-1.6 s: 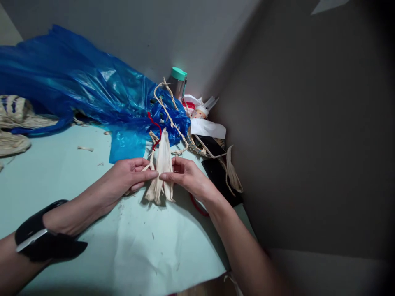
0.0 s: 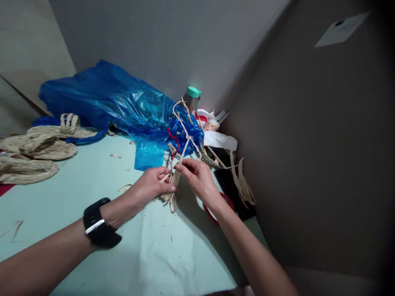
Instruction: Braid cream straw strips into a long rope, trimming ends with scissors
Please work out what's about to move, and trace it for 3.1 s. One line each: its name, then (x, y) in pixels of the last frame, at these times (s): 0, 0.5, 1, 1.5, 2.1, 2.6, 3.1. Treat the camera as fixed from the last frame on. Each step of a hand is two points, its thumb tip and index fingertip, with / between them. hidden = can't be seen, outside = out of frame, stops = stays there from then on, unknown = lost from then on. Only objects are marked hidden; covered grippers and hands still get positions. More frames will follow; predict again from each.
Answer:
wide cream straw strip: (178, 171) (192, 189) (181, 178) (187, 171) (191, 167) (181, 179) (182, 180)
left hand: (180, 188)/(175, 180) (173, 171)/(173, 180) (172, 172)/(170, 180) (175, 177)/(174, 181) (174, 173)/(170, 184) (172, 173)/(167, 182) (174, 175)/(167, 185)
right hand: (175, 164)/(177, 174) (192, 167)/(195, 182) (176, 181)/(180, 187) (187, 180)/(182, 185) (186, 175)/(191, 193) (182, 194)/(181, 205) (180, 194)/(180, 205)

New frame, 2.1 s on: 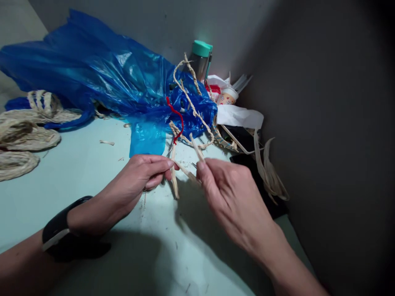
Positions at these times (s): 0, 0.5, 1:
wide cream straw strip: (199, 156) (187, 170) (188, 172)
right hand: (192, 168)/(201, 192) (189, 190)/(189, 202) (186, 190)/(187, 202)

